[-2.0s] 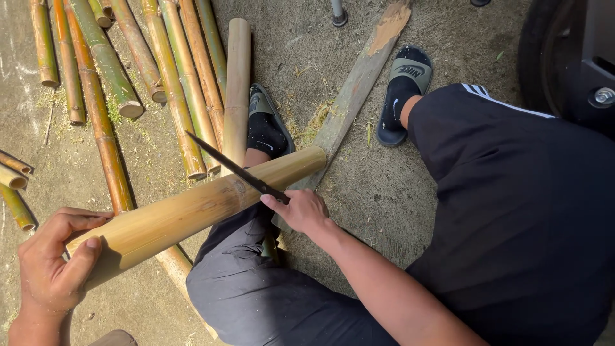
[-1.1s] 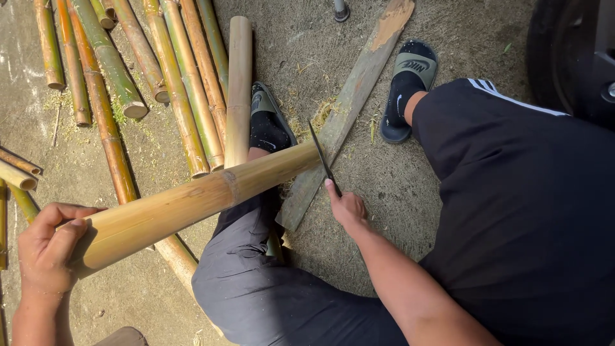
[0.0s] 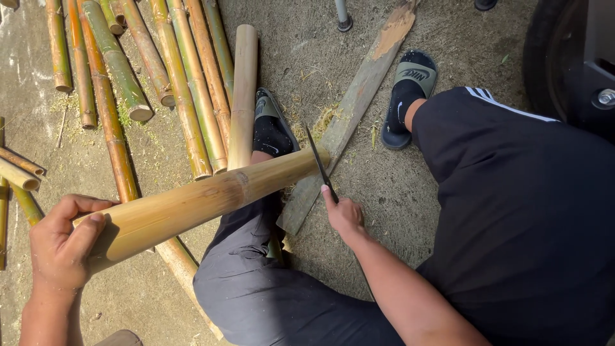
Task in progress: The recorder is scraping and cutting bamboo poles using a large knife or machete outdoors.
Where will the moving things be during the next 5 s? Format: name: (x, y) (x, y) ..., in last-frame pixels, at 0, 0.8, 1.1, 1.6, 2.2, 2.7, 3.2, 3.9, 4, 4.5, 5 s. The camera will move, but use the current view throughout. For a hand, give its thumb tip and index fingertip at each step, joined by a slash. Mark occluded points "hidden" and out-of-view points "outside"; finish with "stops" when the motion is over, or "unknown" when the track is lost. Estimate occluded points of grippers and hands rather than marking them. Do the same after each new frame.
thick scraped bamboo section: (228, 190) (226, 188) (226, 191) (228, 191) (233, 193) (233, 197) (238, 198) (241, 209) (242, 212) (248, 219) (248, 197)
machete with black handle: (329, 185) (252, 208) (301, 188) (316, 183) (325, 183) (307, 186) (298, 176) (320, 165) (305, 168) (327, 171) (307, 163)
left hand: (94, 213)/(103, 211) (95, 212)/(104, 208) (96, 215)/(106, 210) (99, 217)/(107, 213) (109, 226)/(110, 217) (109, 232)/(109, 223) (143, 246)/(119, 208) (156, 291)/(126, 228) (159, 294)/(128, 227) (179, 312)/(154, 264) (165, 240)/(141, 219)
right hand: (319, 188)/(329, 216) (250, 218)/(277, 221) (292, 196)/(309, 215) (307, 188)/(321, 213) (317, 185)/(329, 211) (302, 193)/(320, 213) (291, 183)/(310, 198) (309, 166)/(319, 177) (286, 171)/(302, 181) (310, 170)/(324, 188) (292, 169)/(311, 182)

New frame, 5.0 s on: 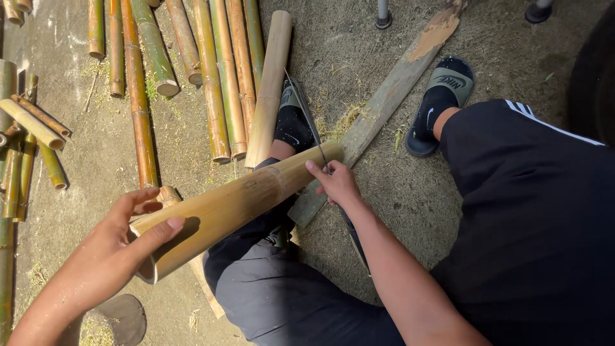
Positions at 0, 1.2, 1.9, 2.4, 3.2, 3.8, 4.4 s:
thick scraped bamboo section: (261, 188) (311, 215) (325, 231) (325, 238) (325, 238) (328, 238) (310, 259)
machete with black handle: (324, 160) (352, 142) (354, 145) (345, 149) (355, 145) (349, 153) (335, 168)
left hand: (177, 226)/(154, 200) (316, 326)/(311, 318) (249, 78)/(230, 62) (211, 19)/(235, 31) (289, 161)/(250, 135) (245, 90)/(272, 89) (177, 80)/(257, 55)
right hand: (308, 164)/(326, 179) (317, 169)/(303, 145) (336, 179)/(301, 157) (336, 191)/(292, 156) (339, 183)/(304, 161) (333, 191)/(295, 166) (321, 213)/(273, 184)

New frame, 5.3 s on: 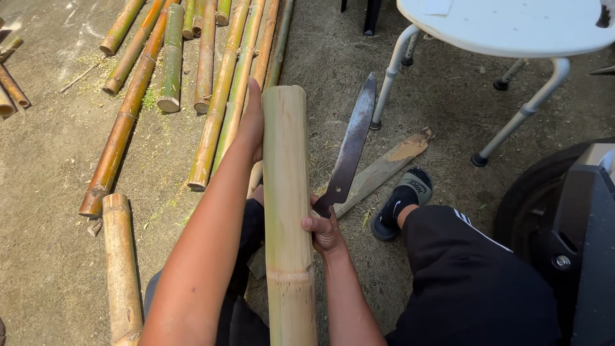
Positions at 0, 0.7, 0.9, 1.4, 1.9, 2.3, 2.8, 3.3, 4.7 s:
thick scraped bamboo section: (289, 259) (275, 229) (248, 168) (224, 152) (234, 179) (250, 197) (287, 227) (300, 250) (288, 290)
machete with black handle: (336, 192) (333, 186) (363, 176) (364, 192) (360, 202) (336, 220) (340, 235) (334, 230) (346, 232)
left hand: (258, 86)/(284, 102) (250, 147)/(257, 126) (194, 115)/(181, 84) (94, 93)/(94, 90) (250, 194)/(223, 155) (264, 197)/(242, 189) (306, 238)/(276, 212) (283, 310)/(254, 243) (315, 244)/(310, 244)
right hand: (306, 221)/(291, 191) (309, 203)/(297, 196) (340, 184)/(343, 190) (344, 186)/(331, 192) (338, 196)/(333, 203) (326, 220)/(332, 241) (337, 217)/(327, 231) (320, 222)/(325, 231) (351, 209)/(339, 236)

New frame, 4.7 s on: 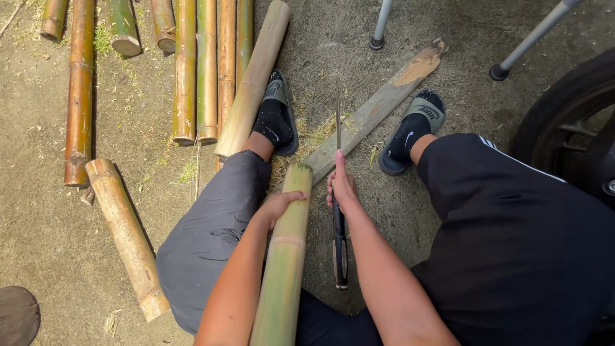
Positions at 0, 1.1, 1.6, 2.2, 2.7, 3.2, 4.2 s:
left hand: (306, 195)/(302, 193) (317, 195)/(280, 161) (326, 199)/(300, 155) (325, 176)/(302, 158) (311, 154)/(303, 166) (316, 154)/(300, 166) (320, 188)/(307, 182)
right hand: (340, 151)/(331, 183) (317, 172)/(338, 185) (322, 175)/(336, 194) (324, 179)/(337, 193) (321, 181)/(339, 196) (325, 176)/(342, 190) (321, 180)/(335, 200)

